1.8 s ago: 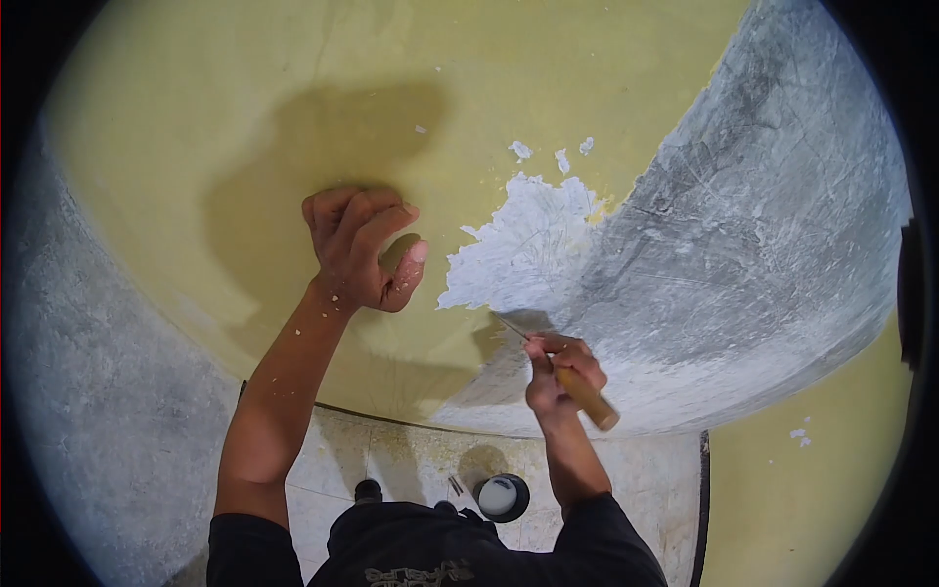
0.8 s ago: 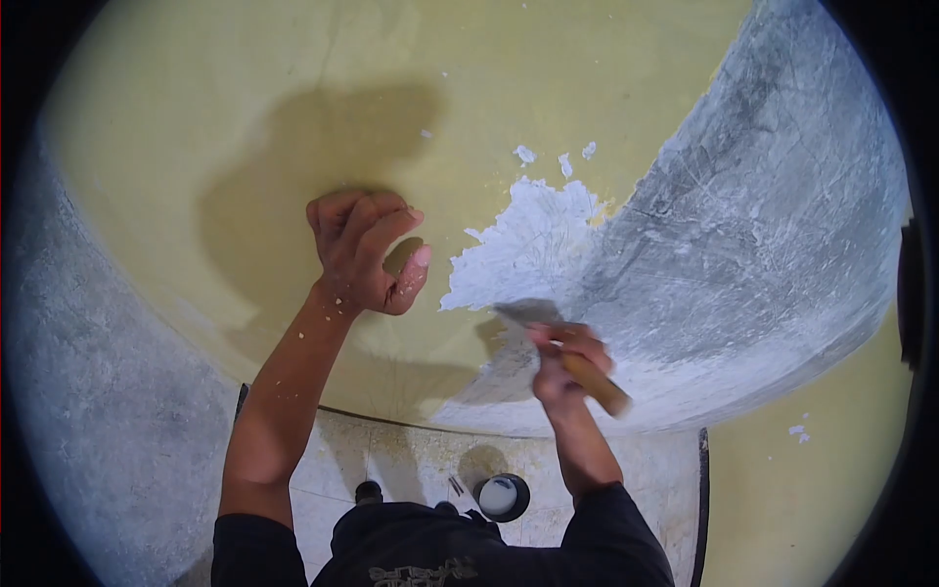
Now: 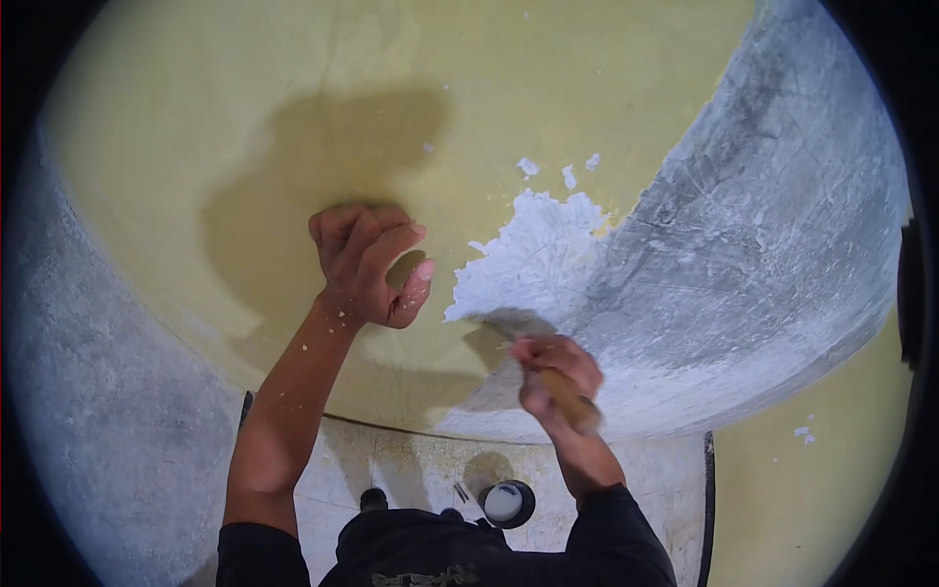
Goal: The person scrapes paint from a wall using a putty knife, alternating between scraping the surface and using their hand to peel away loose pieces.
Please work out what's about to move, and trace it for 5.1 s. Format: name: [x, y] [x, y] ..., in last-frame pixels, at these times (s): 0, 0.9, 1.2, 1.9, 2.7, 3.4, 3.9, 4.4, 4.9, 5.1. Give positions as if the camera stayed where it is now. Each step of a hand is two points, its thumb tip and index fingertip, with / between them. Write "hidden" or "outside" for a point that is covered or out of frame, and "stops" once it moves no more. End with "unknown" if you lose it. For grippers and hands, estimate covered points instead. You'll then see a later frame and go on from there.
putty knife with wooden handle: [544, 373] [527, 372] [556, 382] [556, 499] [562, 378] [584, 392] [569, 393] [578, 376] [567, 381] [585, 380]
left hand: [424, 257]/[415, 229] [423, 257]/[418, 230] [423, 274]/[422, 244] [470, 415]/[497, 389] [363, 370]/[351, 339] [356, 198]/[331, 115] [373, 191]/[357, 125] [376, 194]/[359, 135] [375, 182]/[356, 127] [372, 186]/[354, 130]
right hand: [511, 346]/[526, 351] [512, 348]/[526, 364] [520, 353]/[527, 366] [542, 495]/[556, 494] [537, 367]/[559, 374] [547, 371]/[569, 377] [536, 365]/[562, 377] [540, 359]/[560, 368] [545, 365]/[569, 373] [546, 359]/[572, 364]

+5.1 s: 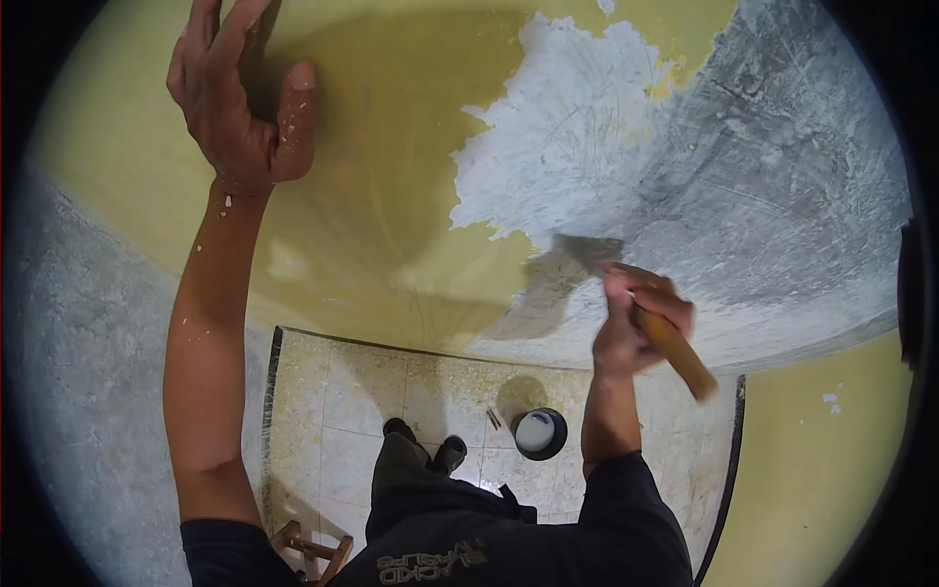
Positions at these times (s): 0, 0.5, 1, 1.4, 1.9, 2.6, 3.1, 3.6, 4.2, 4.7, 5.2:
putty knife with wooden handle: [635, 313] [607, 319] [581, 311] [586, 325] [598, 332] [623, 330] [586, 321] [578, 323] [596, 321] [607, 325] [596, 301]
right hand: [585, 281]/[619, 290] [580, 294]/[611, 307] [567, 287]/[595, 298] [544, 299]/[572, 303] [581, 304]/[610, 316] [589, 299]/[612, 311] [560, 300]/[581, 313] [554, 303]/[580, 311] [564, 300]/[594, 304] [567, 287]/[599, 303] [550, 277]/[575, 293]

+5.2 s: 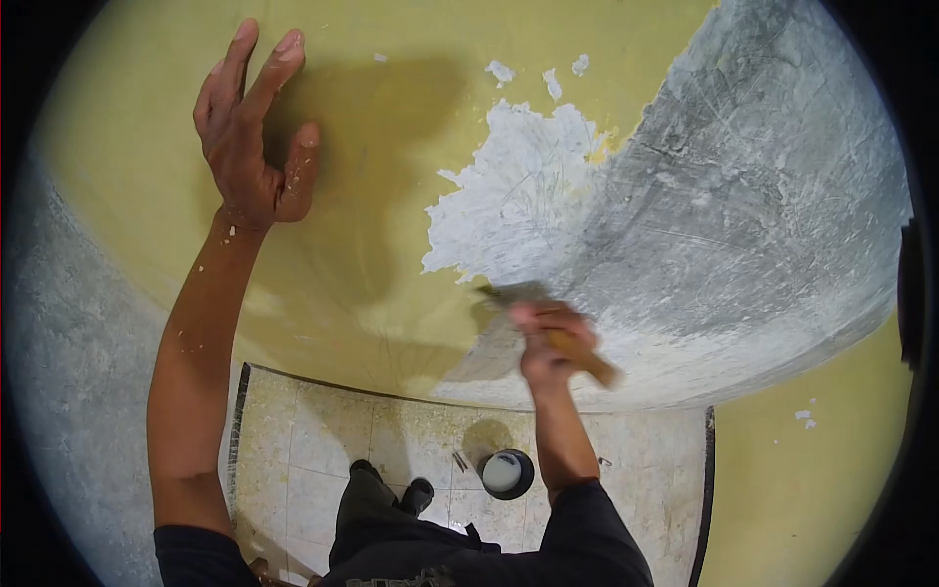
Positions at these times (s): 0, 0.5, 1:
putty knife with wooden handle: [549, 335] [537, 421] [530, 497]
left hand: [307, 113]/[290, 42] [330, 137]/[308, 56] [441, 437]/[469, 396]
right hand: [508, 314]/[530, 327] [516, 407]/[537, 412] [534, 486]/[540, 489]

